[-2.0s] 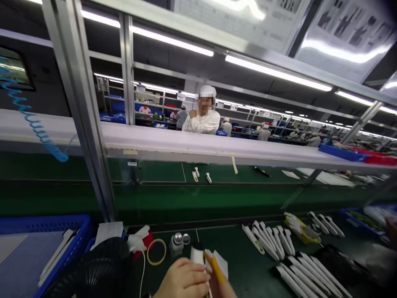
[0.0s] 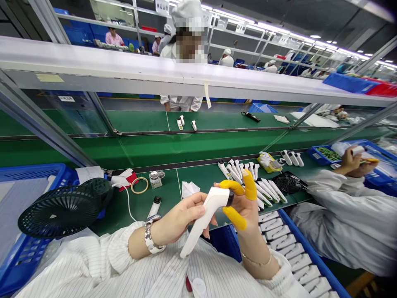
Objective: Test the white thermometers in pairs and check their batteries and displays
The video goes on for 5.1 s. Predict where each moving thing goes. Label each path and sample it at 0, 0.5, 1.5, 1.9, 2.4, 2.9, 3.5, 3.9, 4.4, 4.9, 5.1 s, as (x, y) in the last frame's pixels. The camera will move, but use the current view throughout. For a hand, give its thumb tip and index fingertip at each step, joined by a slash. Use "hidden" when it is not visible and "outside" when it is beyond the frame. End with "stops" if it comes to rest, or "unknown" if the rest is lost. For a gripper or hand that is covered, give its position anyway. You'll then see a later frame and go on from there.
white infrared thermometer: (202, 219) (205, 210) (143, 198) (147, 199) stops
white infrared thermometer: (153, 211) (153, 211) (153, 211) (153, 212) (175, 196) (184, 194) (190, 197) (168, 201) (169, 208) hidden hidden
white infrared thermometer: hidden hidden (164, 224) (164, 224) (164, 224) (164, 224) (164, 224) (164, 224) (168, 221) (171, 205) (172, 207)
left hand: (206, 206)/(215, 205) (208, 210)/(206, 184) (148, 205)/(144, 194) (159, 215)/(155, 208) (181, 204)/(182, 192) (187, 208)/(188, 190) (185, 209)/(191, 191) (170, 205)/(168, 194) (173, 226)/(171, 222) (174, 194)/(187, 195) (172, 199)/(189, 200)
right hand: (225, 208)/(244, 171) (217, 190)/(234, 163) (223, 191)/(225, 177) (220, 195)/(223, 180) (218, 200)/(221, 183) (208, 199)/(214, 179) (200, 203)/(213, 174) (200, 200)/(210, 177) (208, 203)/(216, 183) (210, 203)/(215, 184) (212, 202)/(218, 183)

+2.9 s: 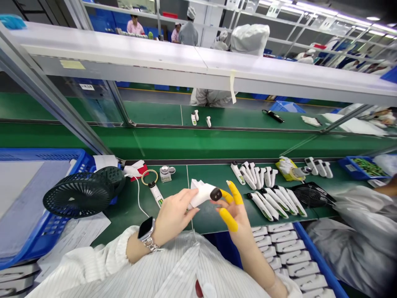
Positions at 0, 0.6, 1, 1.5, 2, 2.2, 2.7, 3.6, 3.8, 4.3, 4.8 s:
white infrared thermometer: (197, 199) (203, 203) (176, 198) (177, 205) hidden hidden hidden hidden hidden hidden hidden
white infrared thermometer: (171, 221) (171, 221) (171, 221) (175, 218) (183, 210) (186, 215) (197, 230) (197, 218) (196, 214) (194, 211) (193, 213)
left hand: (197, 211)/(199, 193) (195, 213)/(204, 195) (178, 202)/(177, 191) (179, 223)/(178, 219) (185, 195)/(198, 198) (184, 201)/(201, 204) (206, 217)/(206, 191) (206, 207)/(207, 187) (206, 206)/(207, 185) (203, 199)/(205, 186) (203, 203)/(205, 190)
right hand: (222, 205)/(229, 183) (213, 209)/(230, 180) (212, 204)/(224, 181) (221, 208)/(231, 188) (222, 209)/(229, 189) (225, 209)/(233, 188) (212, 213)/(222, 186) (217, 228)/(216, 234) (213, 226)/(211, 229) (209, 223)/(212, 231) (213, 221)/(212, 224)

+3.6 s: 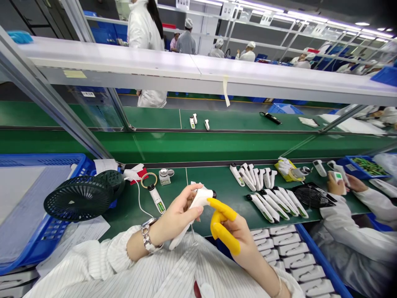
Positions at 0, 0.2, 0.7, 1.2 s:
left hand: (202, 207)/(204, 187) (202, 205)/(203, 184) (199, 198)/(202, 186) (199, 202)/(202, 190)
right hand: (213, 226)/(212, 232) (209, 225)/(207, 228) (206, 222)/(208, 230) (209, 220)/(208, 223)

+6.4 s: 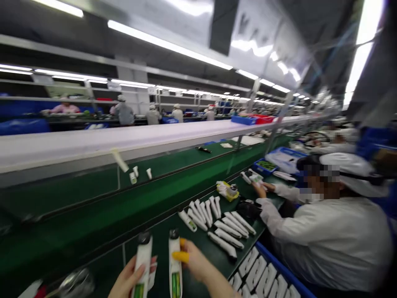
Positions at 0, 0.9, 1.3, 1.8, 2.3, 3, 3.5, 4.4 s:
white infrared thermometer: (176, 265) (163, 292) outside outside outside outside outside outside
right hand: (171, 257)/(169, 250) (159, 281)/(157, 260) (163, 279)/(168, 245) (172, 269)/(165, 259) (169, 278)/(167, 250) (185, 257)/(179, 264) (183, 264)/(178, 273) (187, 258)/(179, 284)

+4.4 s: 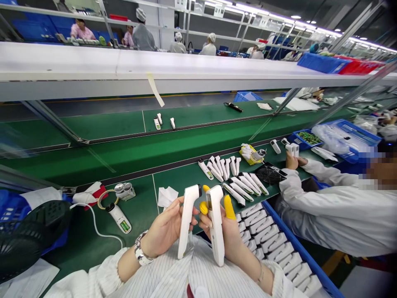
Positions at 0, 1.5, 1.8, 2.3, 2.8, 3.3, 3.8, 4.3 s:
white infrared thermometer: (216, 224) (212, 222) (210, 219) (207, 220) (210, 225) (208, 224) (205, 226) (203, 223)
white infrared thermometer: (187, 221) (186, 218) (187, 219) (185, 221) (186, 223) (184, 225) (179, 226) (177, 224)
left hand: (181, 204)/(191, 200) (181, 203)/(190, 198) (182, 204)/(191, 197) (180, 205)/(189, 199) (182, 207)/(190, 200) (187, 215)/(188, 203) (182, 212)/(185, 201) (178, 209)/(183, 204)
right hand: (222, 197)/(212, 211) (215, 207)/(203, 199) (214, 209)/(206, 202) (212, 205)/(204, 202) (211, 209)/(204, 211) (210, 209)/(201, 203) (208, 210)/(200, 205) (207, 208)/(196, 199)

